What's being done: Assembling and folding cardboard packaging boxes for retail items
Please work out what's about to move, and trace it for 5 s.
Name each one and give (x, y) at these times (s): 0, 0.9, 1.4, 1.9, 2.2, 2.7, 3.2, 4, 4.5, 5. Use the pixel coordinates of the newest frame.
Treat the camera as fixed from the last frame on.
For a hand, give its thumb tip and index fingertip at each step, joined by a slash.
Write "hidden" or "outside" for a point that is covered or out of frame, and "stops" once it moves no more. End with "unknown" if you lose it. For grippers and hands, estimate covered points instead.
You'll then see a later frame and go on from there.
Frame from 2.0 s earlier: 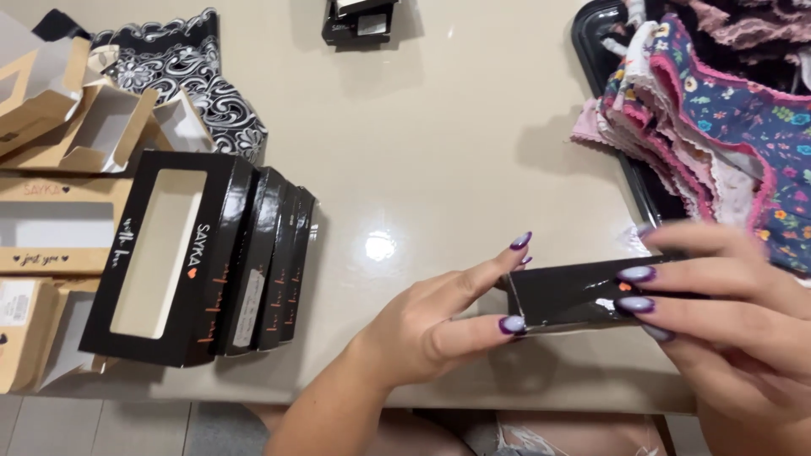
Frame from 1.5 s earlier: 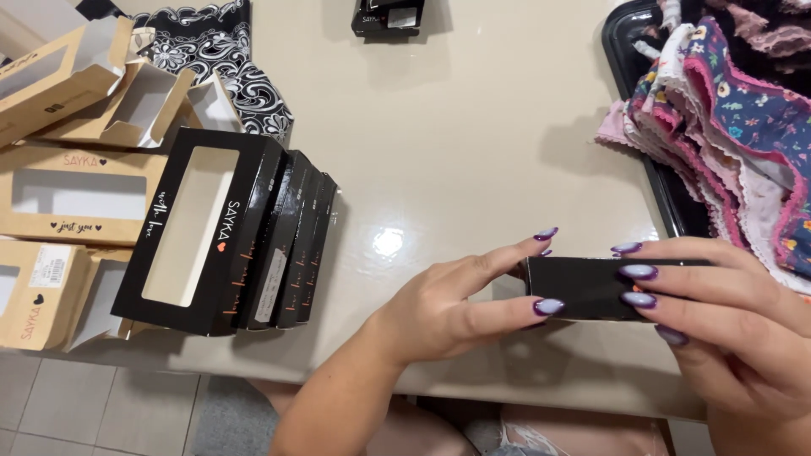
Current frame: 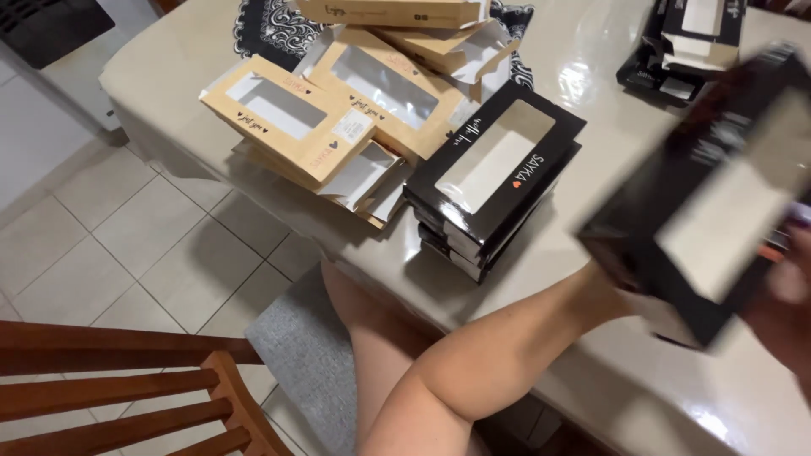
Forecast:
black SAYKA window box: (703, 23) (703, 23) (718, 22) (716, 200) (766, 185) outside outside outside outside outside
left hand: (686, 265)/(701, 239) (686, 316)/(681, 303) (701, 231)/(721, 224) (652, 189)/(662, 183) (753, 247)/(714, 182) outside outside outside outside outside

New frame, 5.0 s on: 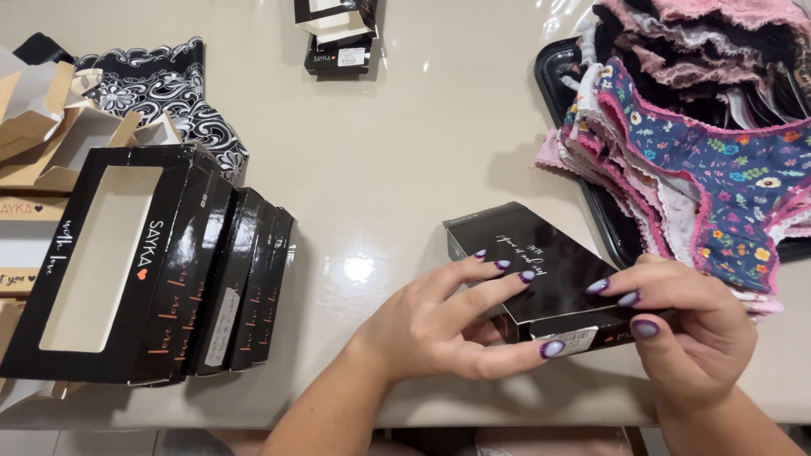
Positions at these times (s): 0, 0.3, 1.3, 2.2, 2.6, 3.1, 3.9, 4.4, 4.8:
black SAYKA window box: (539, 272) (535, 270) (531, 269) (541, 270) (521, 243) (521, 240) (519, 233) (528, 180) (517, 231)
left hand: (496, 311)/(544, 347) (492, 309)/(542, 343) (502, 313)/(544, 348) (492, 303)/(527, 323) (492, 296)/(526, 317) (505, 307)/(538, 313) (500, 302)/(525, 301) (451, 239)/(418, 176) (490, 281)/(465, 195)
right hand: (642, 320)/(642, 305) (638, 319)/(628, 300) (626, 334)/(603, 319) (643, 304)/(584, 271) (618, 291)/(566, 265) (607, 289)/(574, 275) (612, 292)/(585, 271) (592, 297)/(579, 266) (552, 302)/(580, 218)

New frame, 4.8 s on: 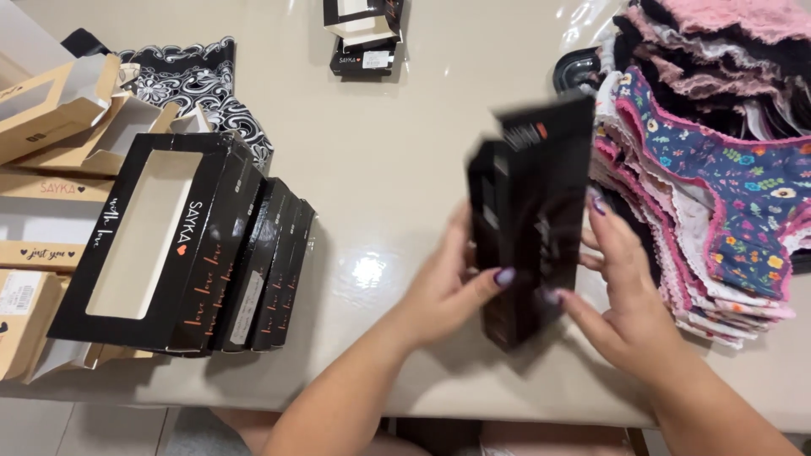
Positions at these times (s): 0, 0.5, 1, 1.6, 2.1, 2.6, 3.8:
black SAYKA window box: (532, 228) (589, 261) (611, 285) (635, 340) (620, 331) (624, 334) (600, 332)
left hand: (504, 272)/(483, 192) (527, 286)/(524, 252) (525, 312)/(541, 275) (535, 325)/(565, 315) (522, 310)/(563, 346) (533, 326)/(559, 345) (528, 323)/(559, 345)
right hand: (563, 299)/(594, 217) (611, 315)/(686, 244) (657, 315)/(654, 263) (714, 381)/(716, 372) (681, 375)/(666, 363) (633, 376)/(655, 357) (664, 355)/(639, 323)

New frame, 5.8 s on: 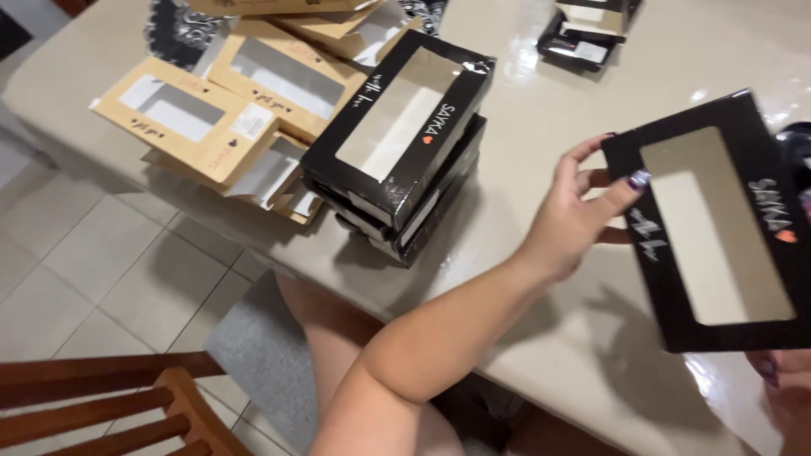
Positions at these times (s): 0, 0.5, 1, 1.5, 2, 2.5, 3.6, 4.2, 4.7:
black SAYKA window box: (716, 228) (696, 293) (529, 80) (416, 77) (407, 99) stops
black SAYKA window box: (596, 13) (596, 13) (596, 13) (596, 13) (596, 13) outside outside (688, 149) outside
left hand: (632, 183)/(606, 143) (667, 205)/(663, 207) (574, 205)/(595, 192) (576, 216)/(594, 204) (627, 288)/(637, 270) (614, 267)/(640, 264) (599, 164)/(589, 134) (627, 163)/(631, 139) (722, 339)/(792, 301)
right hand: (776, 364)/(778, 368) (745, 373)/(773, 323) (560, 155)/(557, 129) (463, 139)/(444, 95) (601, 78)/(597, 63) (619, 77)/(612, 70) (631, 67)/(643, 55) (747, 299)/(759, 293) outside

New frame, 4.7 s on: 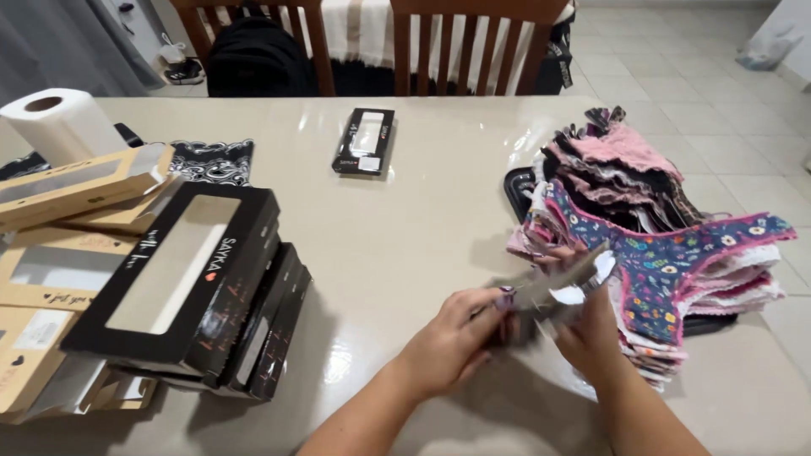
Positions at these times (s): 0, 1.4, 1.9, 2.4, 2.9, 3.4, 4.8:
black SAYKA window box: (551, 298) (500, 290) (502, 283) (495, 275) (496, 276) (506, 276) (485, 242)
left hand: (491, 349)/(505, 305) (485, 357)/(498, 363) (483, 340)/(495, 339) (478, 336)/(504, 356) (492, 349)/(501, 343) (486, 342)/(506, 345) (478, 334)/(497, 330)
right hand: (548, 312)/(571, 251) (592, 362)/(574, 309) (587, 361)/(577, 358) (559, 369)/(580, 332) (556, 373)/(572, 326) (568, 372)/(590, 321) (605, 293)/(577, 261)

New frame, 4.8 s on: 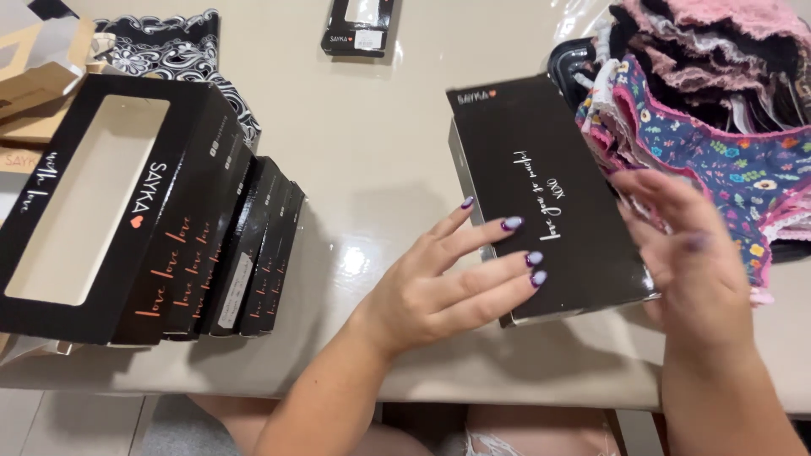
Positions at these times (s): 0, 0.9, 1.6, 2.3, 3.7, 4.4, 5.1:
black SAYKA window box: (547, 196) (508, 251) (593, 257) (602, 297) (597, 284) (599, 291) (594, 290)
left hand: (503, 289)/(530, 284) (473, 249)/(455, 185) (508, 287)/(524, 241) (520, 323)/(508, 312) (505, 309)/(535, 301) (518, 312)/(538, 307) (518, 312)/(533, 310)
right hand: (693, 233)/(648, 179) (568, 260)/(543, 231) (636, 281)/(636, 257) (667, 323)/(661, 306) (618, 333)/(680, 298) (688, 337)/(673, 314) (680, 335)/(656, 322)

